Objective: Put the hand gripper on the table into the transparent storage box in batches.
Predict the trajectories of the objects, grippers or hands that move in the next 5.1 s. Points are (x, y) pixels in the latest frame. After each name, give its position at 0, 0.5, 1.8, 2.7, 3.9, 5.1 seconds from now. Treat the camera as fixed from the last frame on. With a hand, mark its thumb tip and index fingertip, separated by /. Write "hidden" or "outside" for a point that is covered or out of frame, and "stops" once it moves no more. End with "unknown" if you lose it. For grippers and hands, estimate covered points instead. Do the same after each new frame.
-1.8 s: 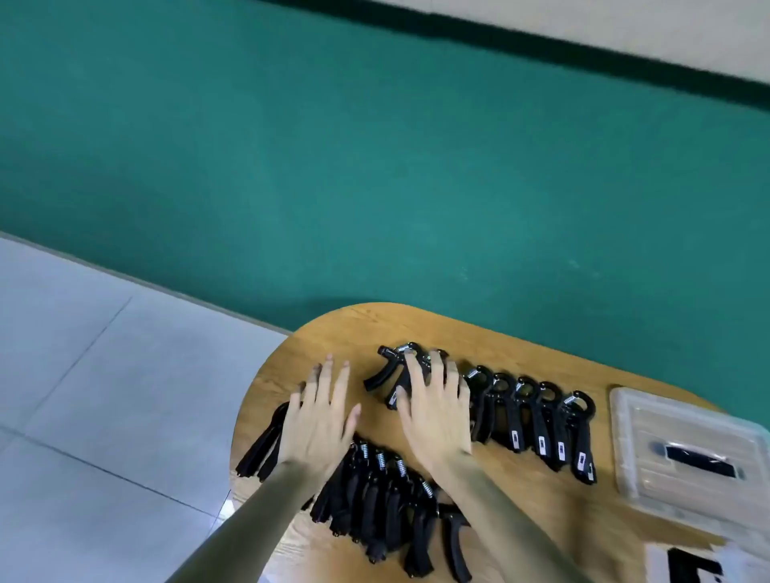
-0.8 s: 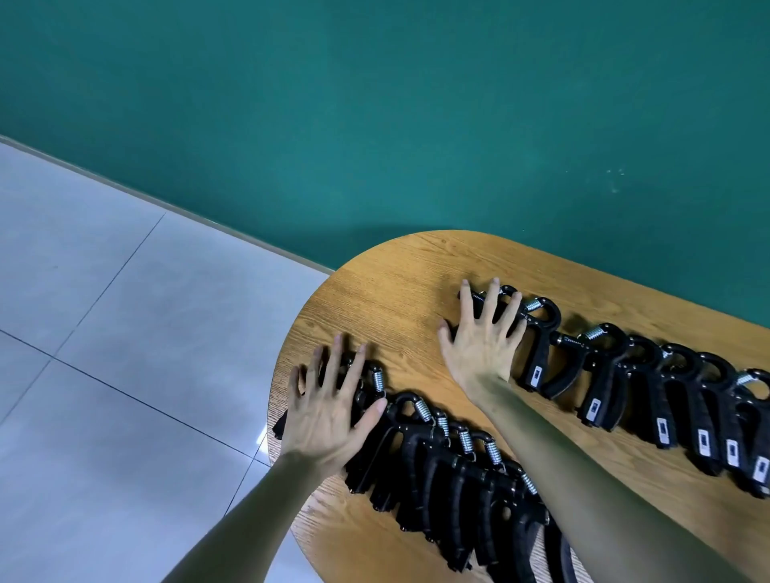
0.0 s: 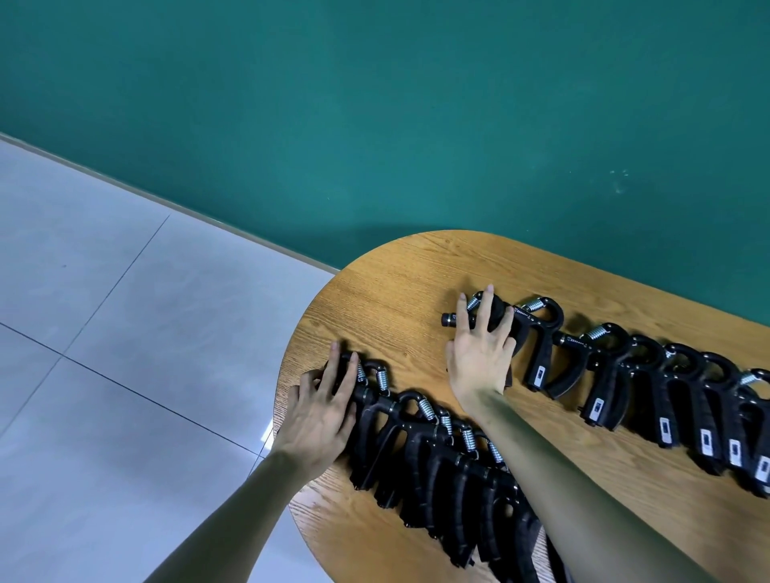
black hand gripper: (322, 400) (369, 395) outside outside outside outside
black hand gripper: (482, 334) (529, 387) outside outside outside outside
left hand: (352, 403)/(349, 352) (396, 400)/(384, 338) outside outside outside outside
right hand: (467, 351)/(470, 300) (495, 405)/(506, 337) outside outside outside outside

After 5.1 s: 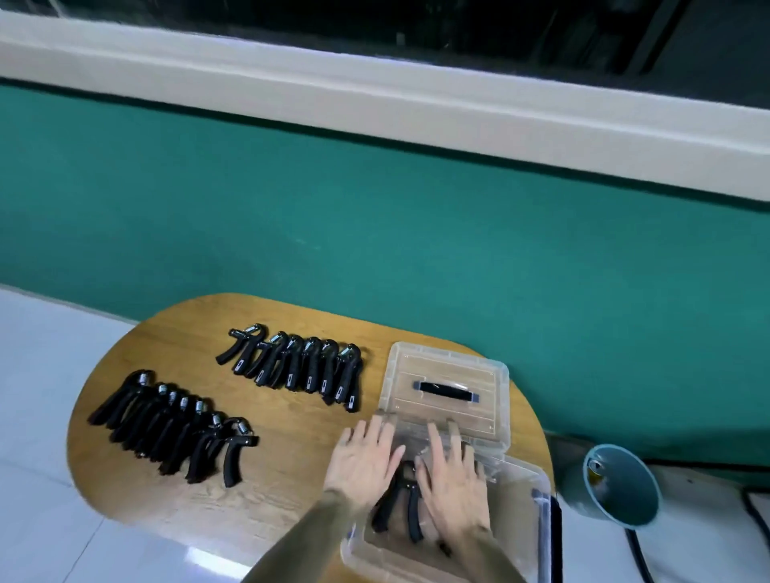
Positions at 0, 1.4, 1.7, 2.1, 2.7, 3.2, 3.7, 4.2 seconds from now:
black hand gripper: (120, 397) (120, 397) (120, 397) (120, 397) (120, 397) (120, 398) (124, 398) (115, 367)
black hand gripper: (243, 346) (243, 346) (243, 346) (243, 346) (243, 346) (242, 345) (224, 356) (205, 361)
left hand: (399, 442)/(383, 426) (161, 369)/(157, 358) (137, 365)/(138, 350) (102, 360)/(115, 349) (138, 380)/(141, 365) (130, 398)/(131, 371) (129, 403)/(132, 369) (118, 366)/(123, 336)
right hand: (422, 462)/(436, 428) (198, 372)/(225, 343) (175, 368)/(202, 346) (146, 349)/(176, 336) (200, 347)/(220, 334) (219, 353)/(237, 327) (207, 365)/(216, 336) (181, 377)/(198, 342)

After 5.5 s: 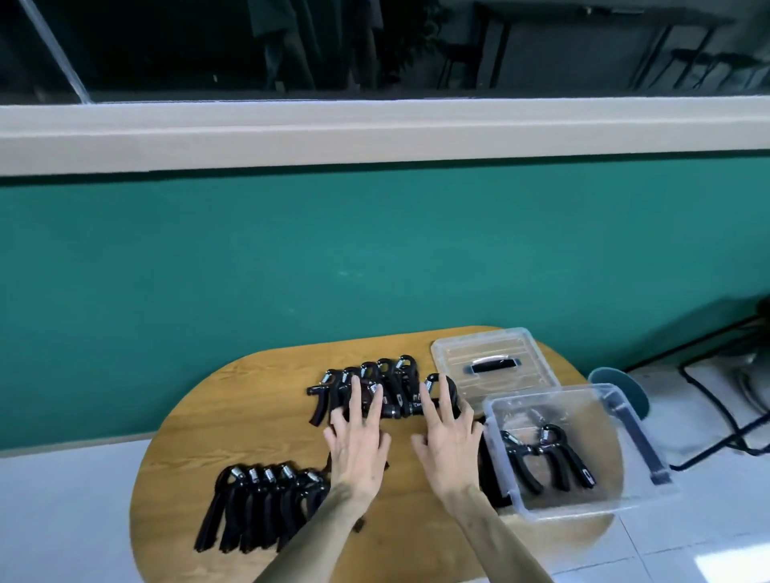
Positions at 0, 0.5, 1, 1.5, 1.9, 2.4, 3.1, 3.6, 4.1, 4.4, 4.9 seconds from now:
black hand gripper: (363, 421) (459, 433) (501, 415) (543, 431) (550, 443) (529, 450) (522, 452) (534, 450) stops
black hand gripper: (442, 417) (528, 430) (568, 417) (614, 426) (603, 431) (578, 437) (570, 442) (581, 441) (581, 441) (581, 441) hidden
left hand: (379, 428)/(373, 381) (465, 437)/(456, 391) (505, 424)/(498, 379) (560, 458)/(542, 411) (555, 453)/(534, 415) (532, 461)/(514, 428) (522, 480)/(512, 434) (539, 451)/(513, 424) (560, 377)/(541, 366) (538, 341)/(512, 329) (426, 357)/(399, 345)
right hand: (420, 452)/(425, 393) (505, 459)/(509, 401) (541, 436)/(545, 390) (589, 449)/(585, 402) (582, 454)/(575, 412) (566, 461)/(555, 422) (573, 477)/(550, 427) (560, 445)/(552, 425) (574, 404)/(569, 384) (558, 347)/(545, 327) (468, 348)/(454, 321)

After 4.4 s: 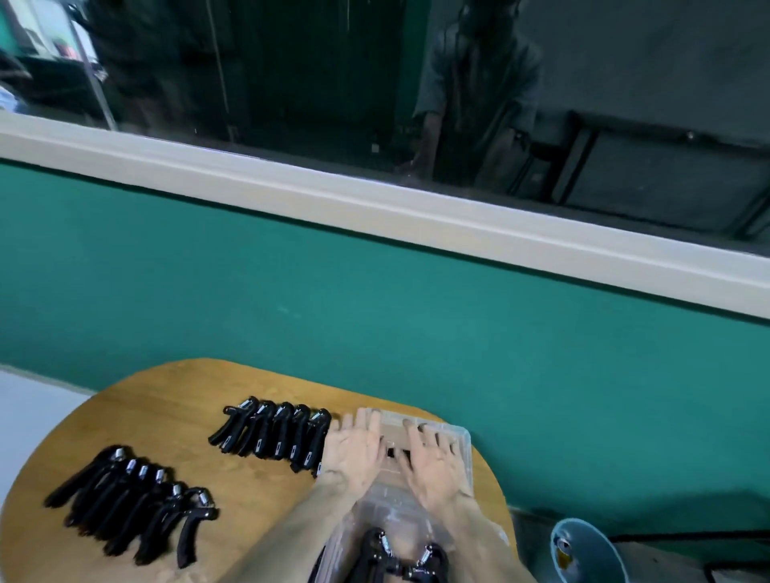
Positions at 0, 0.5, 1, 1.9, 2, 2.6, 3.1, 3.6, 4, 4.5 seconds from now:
black hand gripper: (88, 475) (88, 475) (88, 475) (88, 475) (88, 475) (88, 475) (86, 479) (93, 453) (108, 425) (133, 378)
black hand gripper: (235, 422) (235, 422) (235, 422) (235, 422) (235, 422) (235, 422) (230, 425) (208, 425) (197, 429) (217, 403)
left hand: (381, 432)/(370, 411) (243, 401)/(235, 381) (150, 402)/(148, 392) (114, 438)/(115, 419) (112, 446)/(113, 420) (102, 458)/(108, 435) (98, 471)/(105, 440) (102, 444)/(109, 413) (113, 417)/(117, 387) (131, 378)/(140, 342)
right hand: (399, 446)/(409, 422) (262, 403)/(296, 379) (195, 408)/(222, 393) (201, 404)/(218, 394) (205, 406)/(221, 396) (216, 433)/(231, 402) (215, 442)/(226, 403) (196, 440)/(209, 402) (176, 449)/(198, 405) (177, 435)/(213, 382)

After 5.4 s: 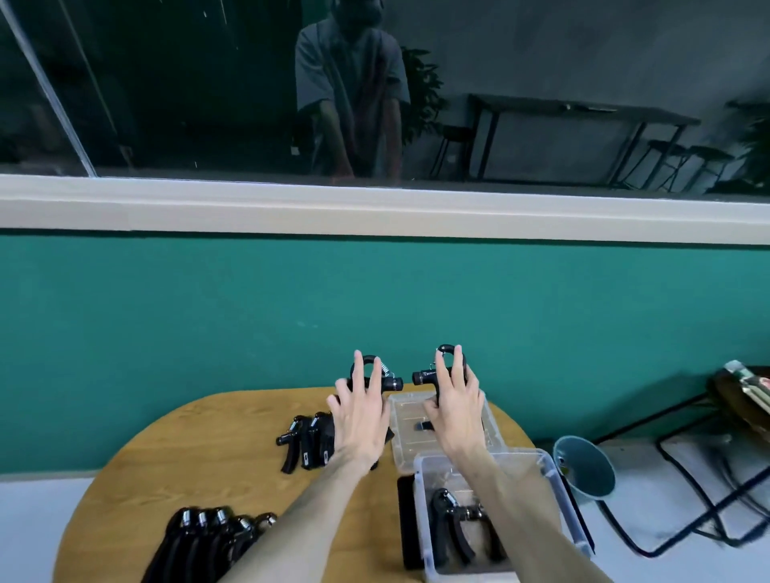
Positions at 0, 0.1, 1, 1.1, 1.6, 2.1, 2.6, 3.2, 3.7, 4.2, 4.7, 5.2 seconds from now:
black hand gripper: (367, 397) (383, 402) (467, 440) (472, 450) (464, 505) (456, 518) stops
black hand gripper: (450, 388) (465, 391) (540, 432) (547, 438) (529, 494) (508, 510) (503, 514) stops
left hand: (382, 394)/(372, 356) (396, 399)/(388, 361) (480, 442)/(470, 403) (485, 449)/(475, 412) (477, 503)/(464, 466) (465, 516)/(452, 483) (461, 519)/(450, 483) (467, 484)/(447, 468) (412, 415)/(396, 392) (285, 430)/(268, 407) (232, 427)/(216, 412) (199, 421)/(183, 413)
right hand: (438, 406)/(441, 359) (453, 412)/(454, 364) (528, 452)/(527, 404) (537, 453)/(534, 408) (519, 504)/(513, 462) (503, 523)/(495, 483) (507, 539)/(493, 484) (480, 493)/(481, 479) (434, 417)/(431, 389) (334, 420)/(346, 386) (273, 417)/(286, 388) (245, 403)/(259, 380)

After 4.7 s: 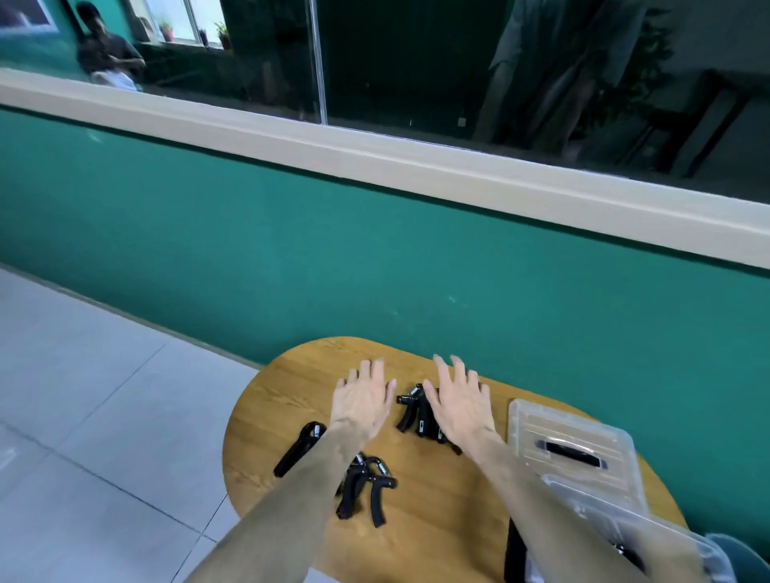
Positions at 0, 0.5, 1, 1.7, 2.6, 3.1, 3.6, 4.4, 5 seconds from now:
black hand gripper: (301, 447) (301, 447) (301, 447) (301, 447) (299, 447) (296, 448) (328, 412) (475, 415) (572, 474)
black hand gripper: (413, 409) (413, 409) (413, 409) (413, 409) (410, 418) (401, 429) (415, 418) (560, 445) (669, 506)
left hand: (391, 377)/(377, 358) (361, 361)/(348, 349) (331, 408)/(320, 397) (319, 437)/(311, 415) (315, 444)/(311, 418) (312, 449)/(309, 417) (338, 411)/(339, 382) (489, 417)/(494, 378) (596, 478)/(595, 431)
right hand: (427, 383)/(442, 359) (401, 360)/(415, 342) (386, 396)/(398, 382) (387, 409)/(399, 394) (396, 434)/(403, 398) (389, 441)/(396, 409) (398, 431)/(410, 395) (543, 465)/(559, 414) (651, 525)/(672, 473)

